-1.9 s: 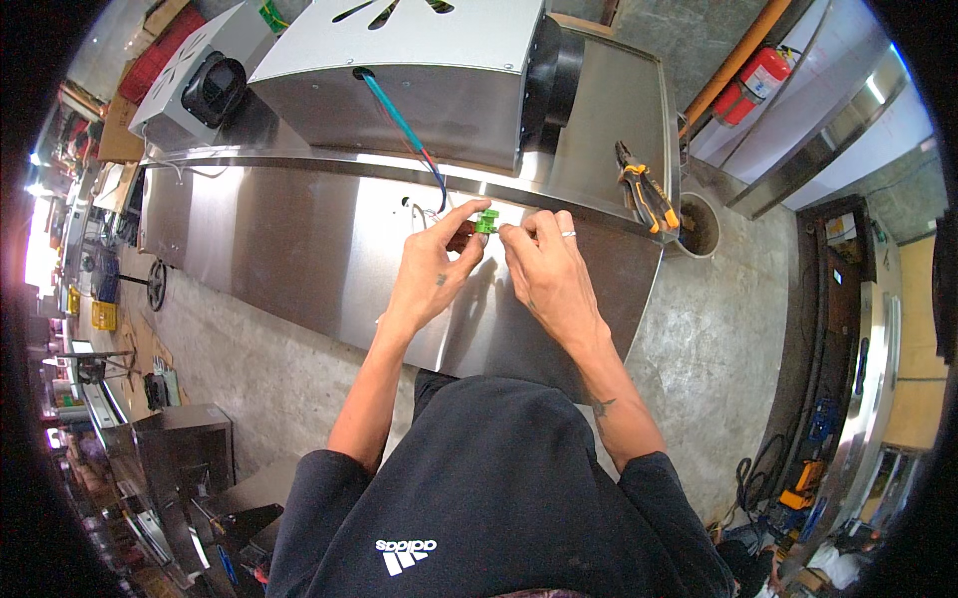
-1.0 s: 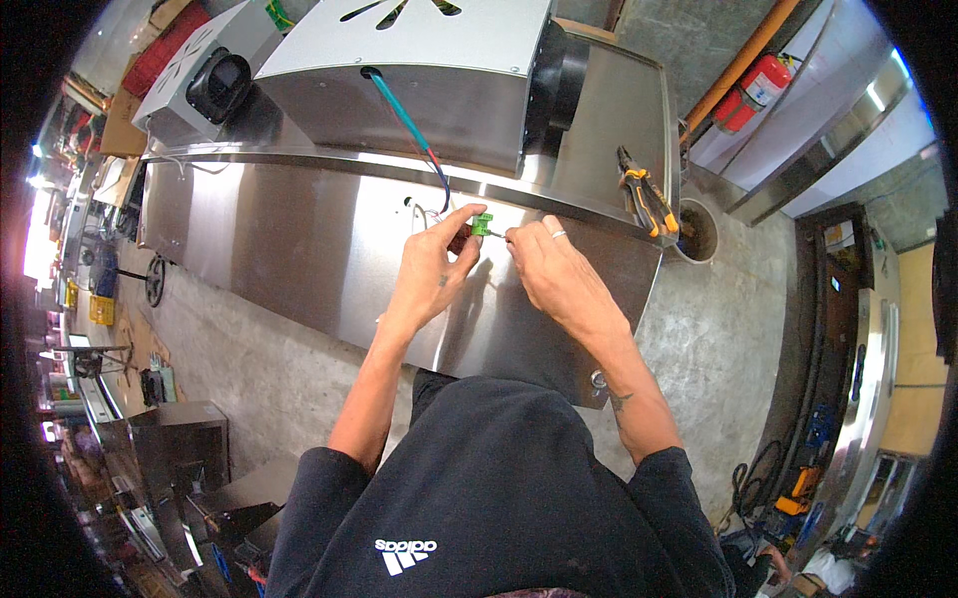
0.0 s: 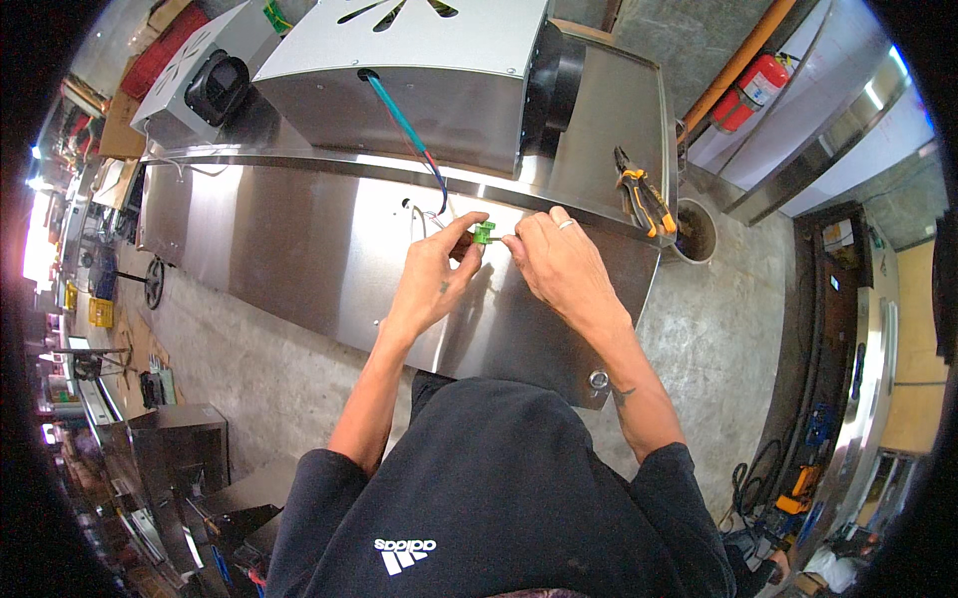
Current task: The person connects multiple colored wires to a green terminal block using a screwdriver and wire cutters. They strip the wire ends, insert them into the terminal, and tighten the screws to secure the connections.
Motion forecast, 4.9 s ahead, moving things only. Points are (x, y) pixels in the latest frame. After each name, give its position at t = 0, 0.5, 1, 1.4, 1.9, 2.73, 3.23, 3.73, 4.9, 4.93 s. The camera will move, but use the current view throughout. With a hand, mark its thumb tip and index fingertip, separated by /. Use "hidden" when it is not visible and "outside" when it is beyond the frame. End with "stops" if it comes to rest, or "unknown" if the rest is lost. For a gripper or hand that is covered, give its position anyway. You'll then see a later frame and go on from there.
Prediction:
right hand: (511, 244)/(525, 236) (514, 247)/(524, 235) (516, 239)/(524, 237) (513, 252)/(520, 245) (508, 249)/(524, 242) (510, 253)/(525, 248) (509, 247)/(527, 245) (508, 259)/(524, 251) (493, 230)/(491, 236) (493, 230)/(491, 236)

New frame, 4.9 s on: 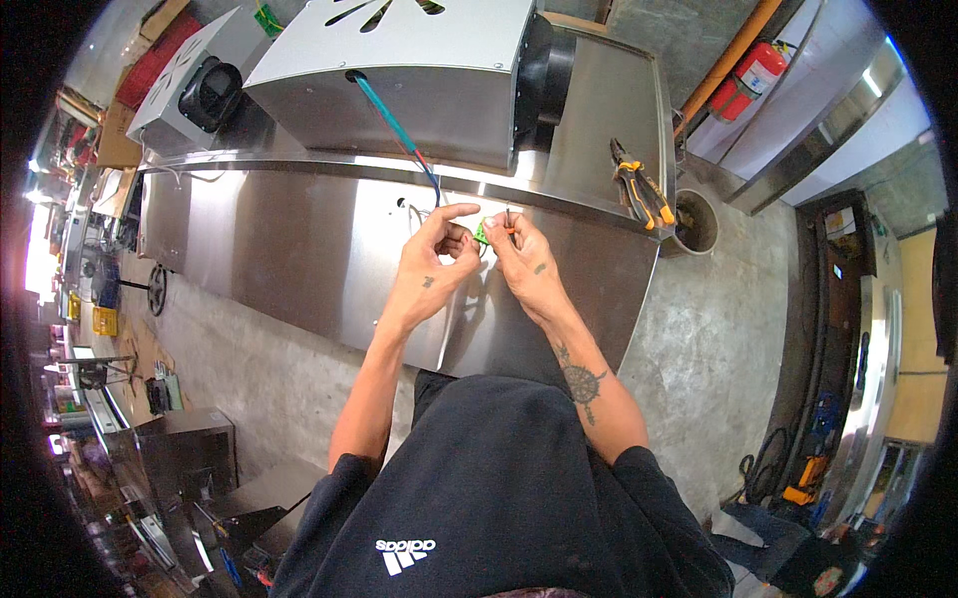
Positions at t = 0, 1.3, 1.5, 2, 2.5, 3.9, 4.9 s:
green terminal block: (482, 235) (494, 219) (493, 217) (488, 221) (485, 226) (492, 217) (488, 218)
right hand: (488, 220)/(487, 226) (503, 204)/(495, 215) (502, 204)/(495, 215) (490, 204)/(495, 206) (489, 212)/(490, 209) (517, 253)/(510, 230) (510, 243)/(520, 236)

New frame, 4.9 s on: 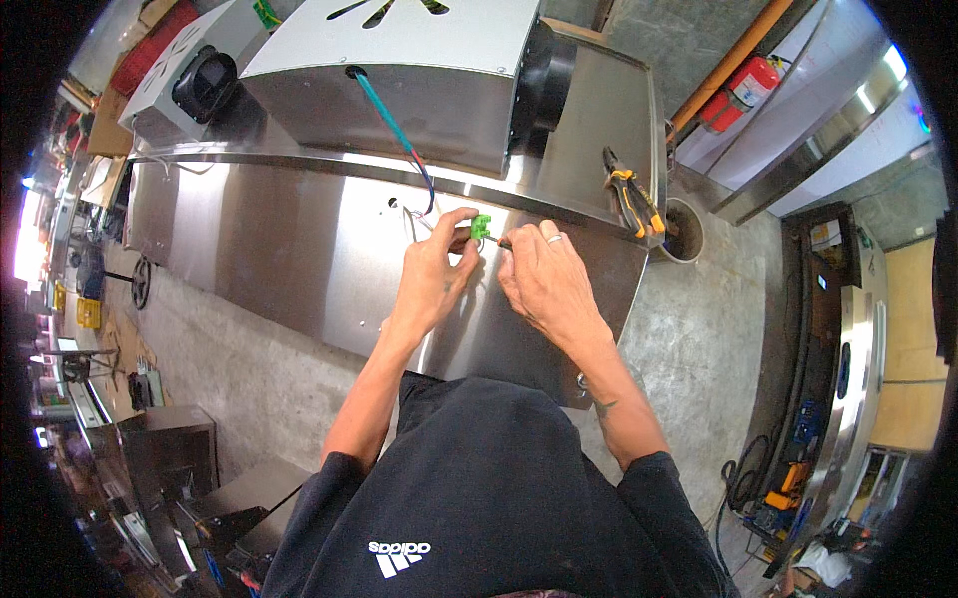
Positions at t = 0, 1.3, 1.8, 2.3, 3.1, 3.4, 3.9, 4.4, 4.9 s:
left hand: (475, 246)/(473, 212) (470, 245)/(468, 211) (470, 240)/(468, 206) (473, 243)/(471, 209) (482, 247)/(479, 214) (482, 249)/(477, 217) (483, 251)/(479, 222) (486, 257)/(488, 225) (494, 243)/(492, 211)
right hand: (502, 253)/(513, 246) (501, 253)/(512, 245) (501, 251)/(514, 251) (503, 253)/(517, 253) (505, 263)/(518, 263) (506, 265)/(516, 256) (511, 258)/(522, 255) (507, 265)/(517, 262) (506, 215)/(498, 228)

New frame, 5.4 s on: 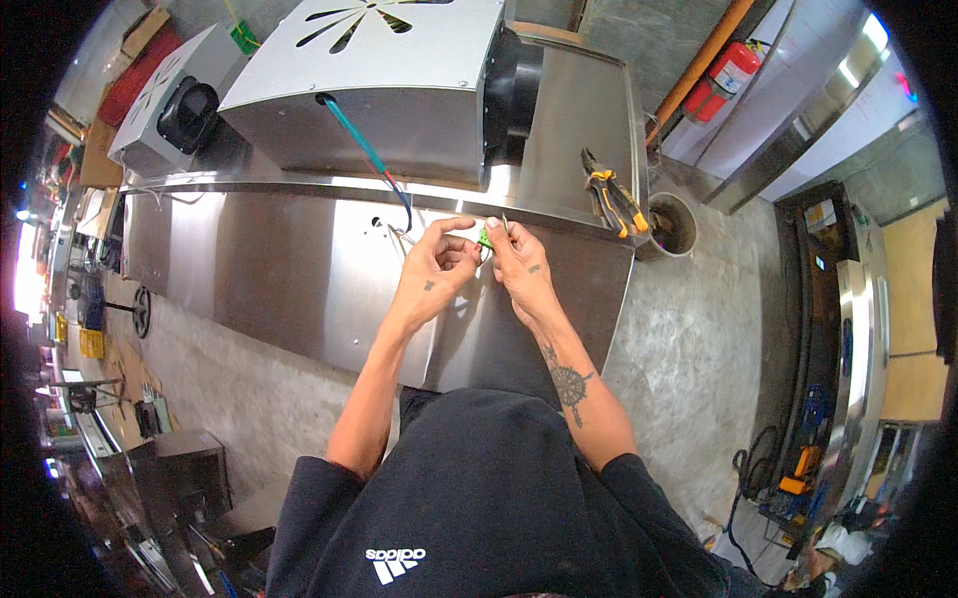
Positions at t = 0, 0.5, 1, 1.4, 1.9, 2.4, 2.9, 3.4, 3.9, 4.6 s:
green terminal block: (485, 238) (500, 216) (515, 180) (504, 184) stops
small red and black screwdriver: (506, 224) (537, 202) (559, 186) (544, 176) (592, 138) stops
bundle of colored wires: (383, 170) (383, 170) (383, 170) (382, 172) (427, 176) (433, 160) (441, 155) (437, 183) (410, 187) (434, 192)
white cable: (398, 238) (410, 244) (419, 246) (459, 260) stops
left hand: (476, 255)/(469, 227) (481, 250)/(483, 242) (507, 205)/(502, 186) (422, 223)/(411, 213) (443, 223)/(446, 240) (496, 234)/(534, 200) (481, 238)/(516, 205) (491, 205)/(499, 194) (466, 188)/(479, 195) (449, 150)/(468, 153)
right hand: (490, 219)/(484, 235) (515, 201)/(512, 212) (556, 202)/(567, 176) (555, 187)/(561, 167) (484, 259)/(489, 229) (547, 237)/(554, 229) (554, 231)/(551, 240) (593, 184)/(557, 200) (499, 154)/(492, 150) (520, 137)/(507, 137)

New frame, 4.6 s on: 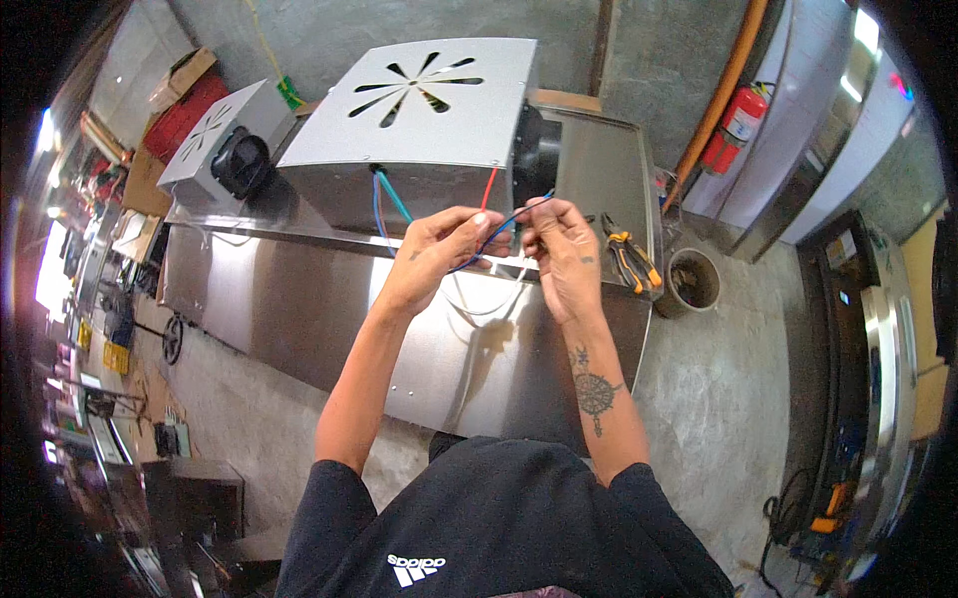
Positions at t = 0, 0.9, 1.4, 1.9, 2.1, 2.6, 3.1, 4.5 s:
bundle of colored wires: (472, 254) (485, 236) (497, 233) (522, 205) (532, 204) (518, 206) (508, 198) (489, 220)
left hand: (483, 219)/(499, 221) (494, 201)/(501, 211) (522, 233)/(528, 215) (507, 217)/(516, 203) (518, 223)/(522, 206) (510, 213)/(513, 202) (500, 211)/(501, 201) (502, 224)/(492, 209)
right hand: (542, 207)/(531, 207) (501, 248)/(499, 229) (536, 233)/(541, 221) (597, 215)/(607, 213) (603, 214)/(611, 208) (537, 219)/(545, 212) (510, 201)/(521, 196) (510, 209)/(522, 202)

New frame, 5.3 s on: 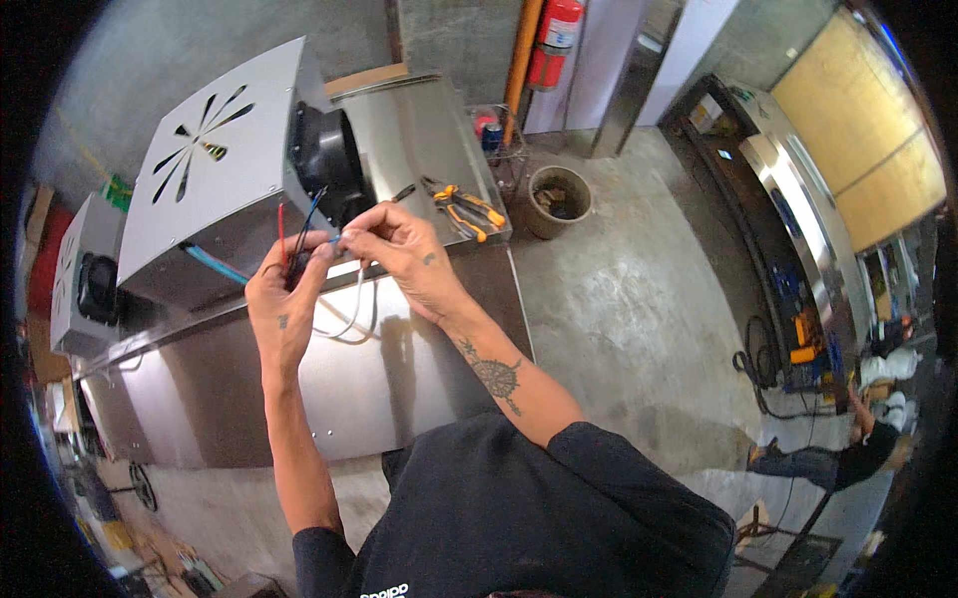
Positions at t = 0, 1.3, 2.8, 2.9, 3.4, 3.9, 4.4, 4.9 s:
orange and black pliers: (461, 206) (367, 283) (368, 274) (368, 274) (368, 274) (367, 274) (367, 275) (363, 287)
bundle of colored wires: (290, 262) (308, 297) (323, 303) (326, 302) (330, 302) (328, 303) (327, 289) (316, 296)
left hand: (322, 250)/(321, 242) (330, 268)/(323, 256) (345, 272)/(333, 255) (346, 272)/(334, 257) (344, 272)/(333, 258) (340, 271)/(330, 261) (330, 271)/(325, 260) (358, 295)/(329, 292)
right hand: (350, 239)/(350, 232) (371, 294)/(358, 286) (369, 301)/(379, 289) (368, 301)/(378, 288) (368, 299)/(386, 292) (366, 299)/(381, 287) (367, 297)/(377, 282) (363, 312)/(372, 298)

